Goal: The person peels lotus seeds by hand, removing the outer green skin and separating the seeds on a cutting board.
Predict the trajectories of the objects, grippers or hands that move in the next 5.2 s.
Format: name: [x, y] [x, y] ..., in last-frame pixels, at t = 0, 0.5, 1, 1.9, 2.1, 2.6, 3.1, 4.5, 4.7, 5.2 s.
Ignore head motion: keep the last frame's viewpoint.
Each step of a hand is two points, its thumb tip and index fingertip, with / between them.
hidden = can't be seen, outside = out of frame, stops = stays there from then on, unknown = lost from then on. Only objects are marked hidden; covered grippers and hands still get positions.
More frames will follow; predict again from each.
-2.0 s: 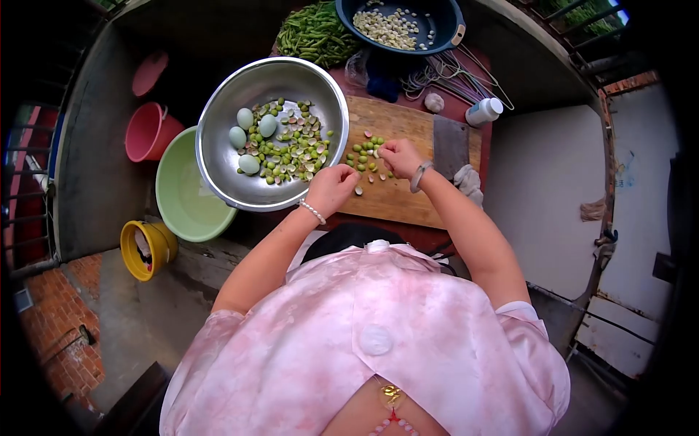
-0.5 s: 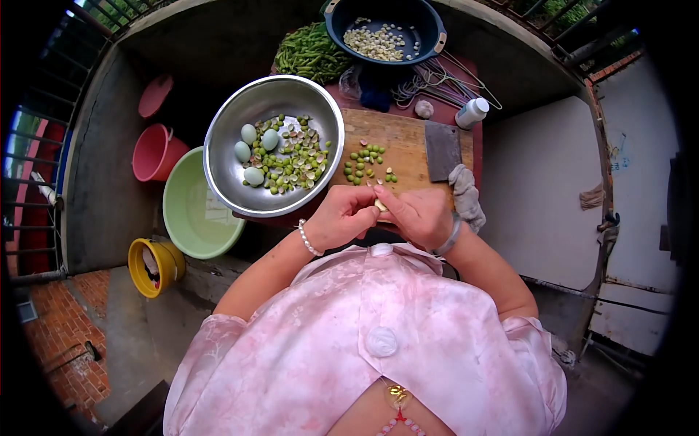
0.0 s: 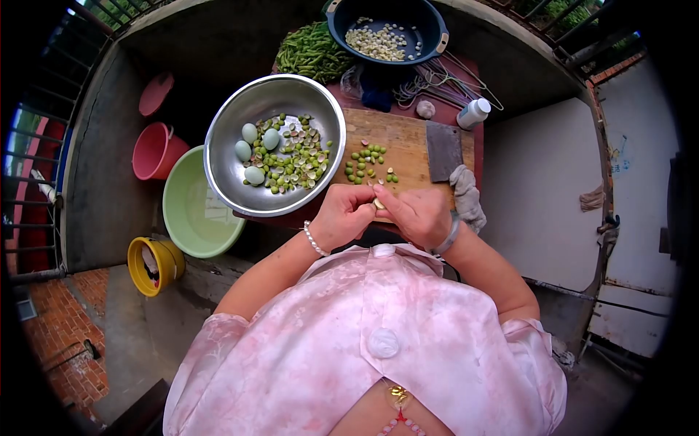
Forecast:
green lotus seed: [378, 204] [372, 197] [403, 167] hidden hidden hidden hidden hidden hidden hidden
left hand: [368, 206]/[383, 213] [366, 198]/[379, 206] [350, 169]/[351, 182] [321, 172]/[316, 179] [329, 176]/[324, 182] [334, 181]/[326, 188] [335, 180]/[331, 185] [353, 187]/[356, 166] [335, 209]/[334, 188] [289, 192]/[301, 194]
right hand: [386, 215]/[380, 187] [373, 209]/[371, 183] [403, 158]/[400, 166] [392, 178]/[396, 172] [389, 175]/[392, 174] [388, 174]/[389, 175] [402, 126]/[399, 137] [366, 142]/[359, 139] [363, 146]/[356, 144] [343, 164]/[342, 165]

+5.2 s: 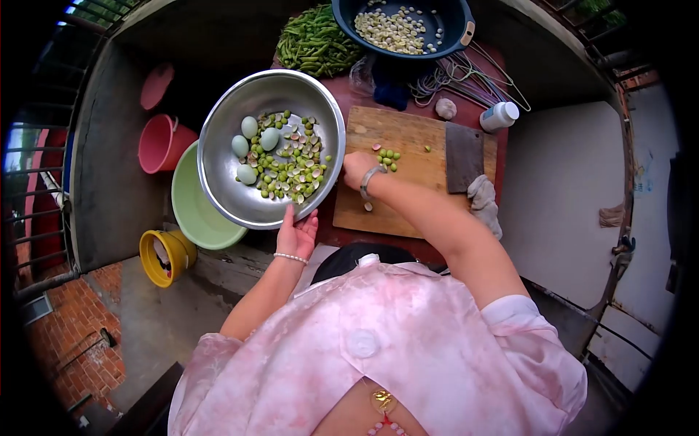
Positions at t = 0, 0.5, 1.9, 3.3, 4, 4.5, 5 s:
left hand: [289, 205]/[302, 206] [282, 206]/[287, 204] [319, 224]/[328, 231] [374, 243]/[361, 263] [328, 209]/[319, 197] stops
right hand: [348, 172]/[348, 172] [341, 172]/[340, 173] [388, 166]/[395, 162] [395, 234]/[392, 230] [382, 179]/[390, 174] [387, 182]/[390, 171] [392, 181]/[396, 177]

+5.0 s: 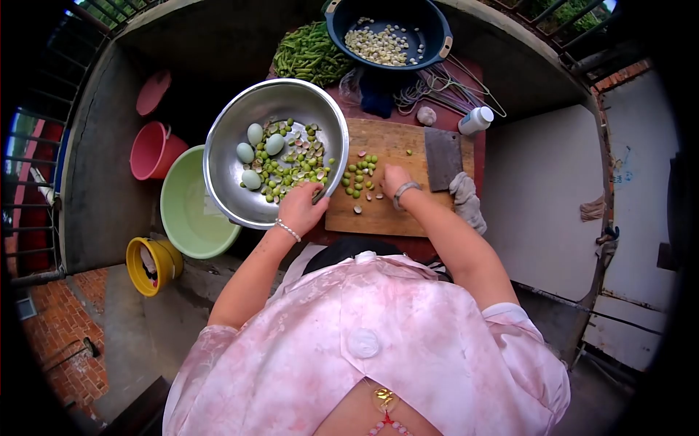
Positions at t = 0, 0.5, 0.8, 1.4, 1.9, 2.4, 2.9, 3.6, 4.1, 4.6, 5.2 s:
green lotus seed: hidden [374, 177] [369, 197] [367, 216] [368, 214] [369, 216] hidden hidden hidden hidden hidden
left hand: [325, 199]/[320, 190] [369, 197]/[369, 201] [367, 196]/[367, 214] [367, 218]/[373, 225] [365, 216]/[369, 222] [365, 215]/[360, 218] [321, 185]/[312, 195] [328, 191]/[323, 197] [345, 205]/[341, 205] [383, 195]/[381, 191] [386, 193]/[385, 192]
right hand: [383, 179]/[387, 176] [377, 174]/[374, 173] [375, 194]/[368, 193] [375, 223]/[372, 214] [374, 222]/[373, 213] [374, 214]/[370, 219] [407, 188]/[407, 188] [398, 187]/[400, 187] [404, 181]/[408, 178] [395, 198]/[397, 193] [395, 201]/[394, 197]

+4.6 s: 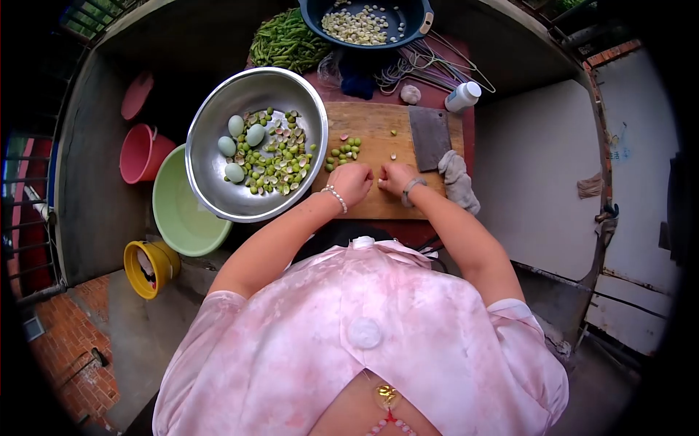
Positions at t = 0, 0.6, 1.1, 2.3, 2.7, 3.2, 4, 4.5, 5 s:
left hand: [369, 181]/[367, 177] [372, 179]/[371, 177] [370, 174]/[371, 174] [319, 159]/[322, 152] [310, 161]/[311, 156] [314, 175]/[308, 152] [321, 175]/[320, 164] [339, 165]/[351, 173] [344, 173]/[350, 174]
right hand: [382, 183]/[384, 178] [382, 186]/[381, 183] [391, 171]/[385, 168] [386, 130]/[378, 125] outside/[378, 1] [361, 103]/[364, 104] [364, 149]/[367, 144] [350, 164]/[346, 157] [355, 177]/[351, 164]

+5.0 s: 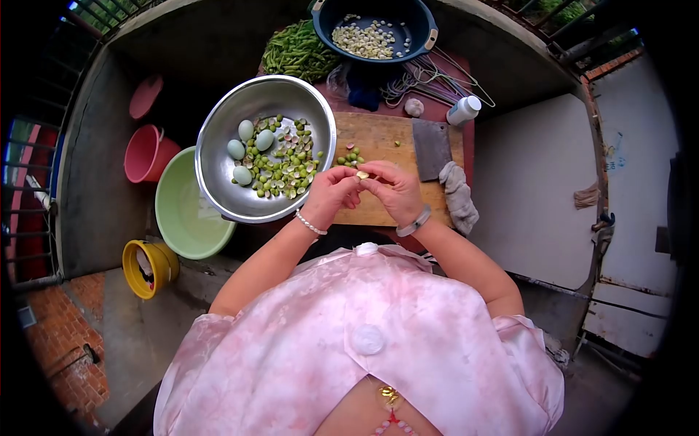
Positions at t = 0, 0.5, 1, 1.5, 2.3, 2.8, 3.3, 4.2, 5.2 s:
green lotus seed: [362, 174] [359, 189] [363, 190] hidden hidden hidden hidden hidden hidden
green lotus seed: hidden hidden hidden hidden hidden hidden hidden [380, 181] [372, 167]
left hand: [355, 177]/[361, 178] [355, 192]/[359, 197] [358, 194]/[354, 198] [308, 176]/[304, 183] [319, 177]/[312, 184] [344, 186]/[336, 189] [360, 174]/[360, 175] [375, 179]/[375, 177] [365, 165]/[366, 164]
right hand: [366, 181]/[363, 168] [366, 197]/[363, 185] [365, 199]/[363, 189] [373, 172]/[373, 175] [368, 180]/[366, 178] [358, 181]/[359, 179] [405, 168]/[403, 163] [384, 189]/[383, 172] [372, 172]/[368, 162]

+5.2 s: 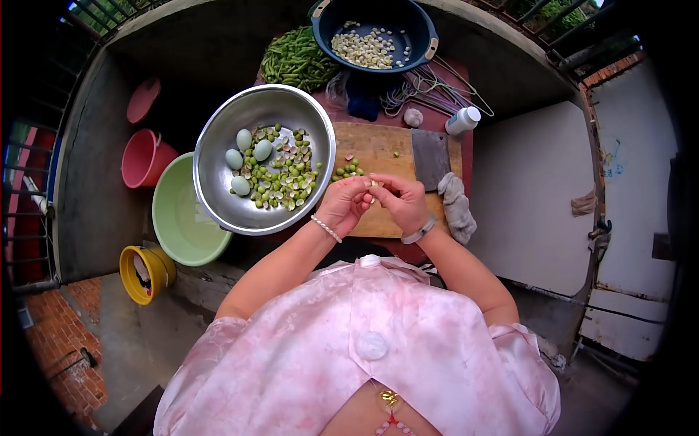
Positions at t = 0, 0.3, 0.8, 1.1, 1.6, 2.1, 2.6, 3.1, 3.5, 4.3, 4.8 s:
green lotus seed: hidden hidden hidden hidden hidden hidden [362, 192] [381, 229] [390, 241] [388, 244] [381, 242]
left hand: [368, 181]/[369, 181] [366, 171]/[366, 171] [307, 164]/[310, 158] [302, 168]/[305, 163] [316, 200]/[308, 180] [293, 212]/[296, 197] [352, 199]/[352, 207] [377, 231]/[379, 240] [384, 246]/[394, 245] [385, 248]/[396, 251] [379, 244]/[374, 250]
right hand: [374, 189]/[371, 179] [379, 167]/[373, 169] [405, 53]/[389, 58] [403, 18]/[401, 21] [362, 170]/[361, 166] [369, 178]/[369, 174] [366, 190]/[360, 189] [384, 239]/[378, 224] [395, 251]/[392, 236] [394, 249]/[387, 238] [387, 244]/[382, 234]

